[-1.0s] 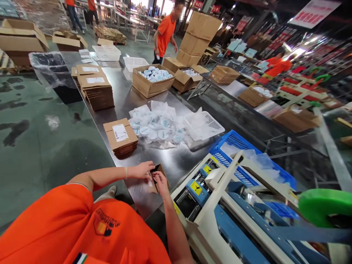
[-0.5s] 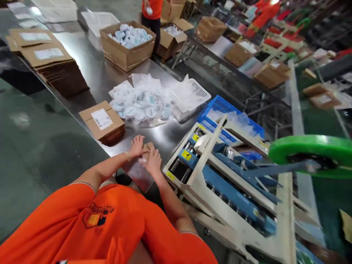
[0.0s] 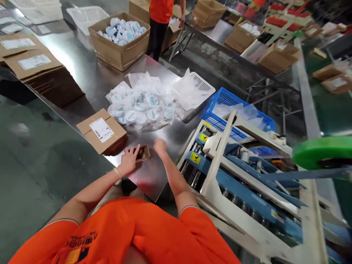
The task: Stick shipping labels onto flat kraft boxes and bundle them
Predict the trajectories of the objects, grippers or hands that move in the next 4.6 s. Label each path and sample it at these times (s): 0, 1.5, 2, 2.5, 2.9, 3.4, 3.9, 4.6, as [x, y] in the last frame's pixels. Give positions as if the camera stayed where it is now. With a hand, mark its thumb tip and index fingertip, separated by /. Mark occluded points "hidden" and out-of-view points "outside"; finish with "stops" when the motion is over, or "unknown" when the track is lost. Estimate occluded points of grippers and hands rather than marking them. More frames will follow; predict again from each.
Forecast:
small kraft box: [141, 153] [156, 157] [151, 160] [149, 158] [163, 144] hidden hidden hidden
left hand: [135, 160]/[137, 144] [154, 164]/[155, 160] [145, 156]/[148, 149] [147, 155]/[149, 150] [163, 150]/[160, 139] [205, 159]/[204, 141] [70, 182]/[76, 170] outside
right hand: [148, 142]/[145, 141] [163, 156]/[161, 154] [158, 165]/[155, 164] [156, 161]/[153, 152] [159, 165]/[161, 160] [156, 171]/[155, 166] [120, 174]/[119, 172] [4, 113]/outside

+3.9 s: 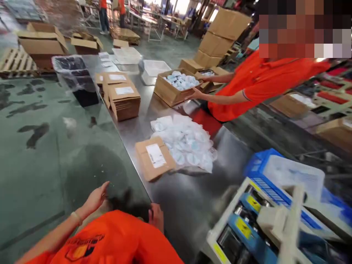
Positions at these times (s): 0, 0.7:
left hand: [106, 195]/[112, 184] [71, 102]/[74, 98]
right hand: [149, 207]/[146, 204] [82, 113]/[80, 110]

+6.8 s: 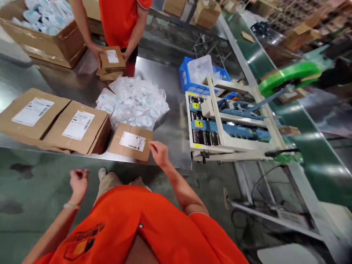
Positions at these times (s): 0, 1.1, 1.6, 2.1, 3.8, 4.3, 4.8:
small kraft box: [131, 142] [183, 148] [179, 149] [185, 150] [165, 148] [174, 149] [175, 145]
round item in white plastic bag: hidden hidden hidden hidden [149, 124] [177, 145] [175, 147]
right hand: [146, 147]/[143, 146] [188, 146]/[184, 146] [184, 154]/[179, 151] [186, 148]/[180, 150] [150, 128]/[148, 131] [180, 151]/[176, 151] unknown

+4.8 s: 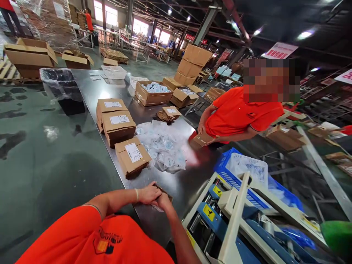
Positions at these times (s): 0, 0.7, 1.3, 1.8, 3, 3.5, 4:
small kraft box: [163, 197] [157, 198] [156, 197] [183, 185] hidden hidden hidden
small kraft box: [133, 153] [133, 153] [133, 153] [133, 153] [130, 152] [167, 209] [179, 219]
left hand: [159, 208]/[157, 200] [156, 192]/[159, 187] [155, 194]/[155, 185] [183, 188]/[181, 176] [128, 171]/[122, 165] unknown

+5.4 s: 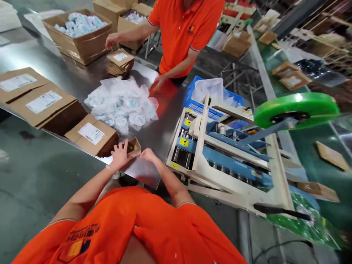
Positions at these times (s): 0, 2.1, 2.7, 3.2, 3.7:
small kraft box: [132, 148] [148, 153] [149, 152] [178, 128] hidden
left hand: [133, 155]/[127, 141] [141, 152]/[141, 144] [149, 156]/[145, 144] [176, 132]/[174, 122] [146, 143]/[147, 132]

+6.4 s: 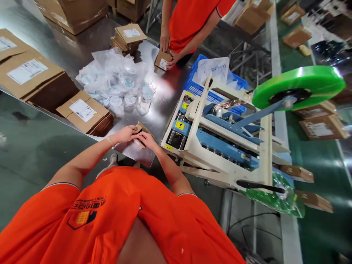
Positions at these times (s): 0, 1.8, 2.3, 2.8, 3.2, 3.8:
small kraft box: [142, 135] [131, 128] [145, 134] [140, 134] [145, 133] [142, 132]
round item in white plastic bag: hidden [132, 102] [143, 137] [141, 133] [146, 133] [142, 130]
left hand: [137, 135]/[137, 137] [129, 137]/[128, 121] [144, 140]/[146, 125] [144, 140]/[143, 141] [145, 140]/[143, 140] [144, 133]/[140, 128]
right hand: [135, 135]/[137, 138] [129, 103]/[130, 99] [147, 138]/[141, 136] [143, 133]/[141, 131] [147, 134]/[145, 134] [148, 133]/[148, 128]

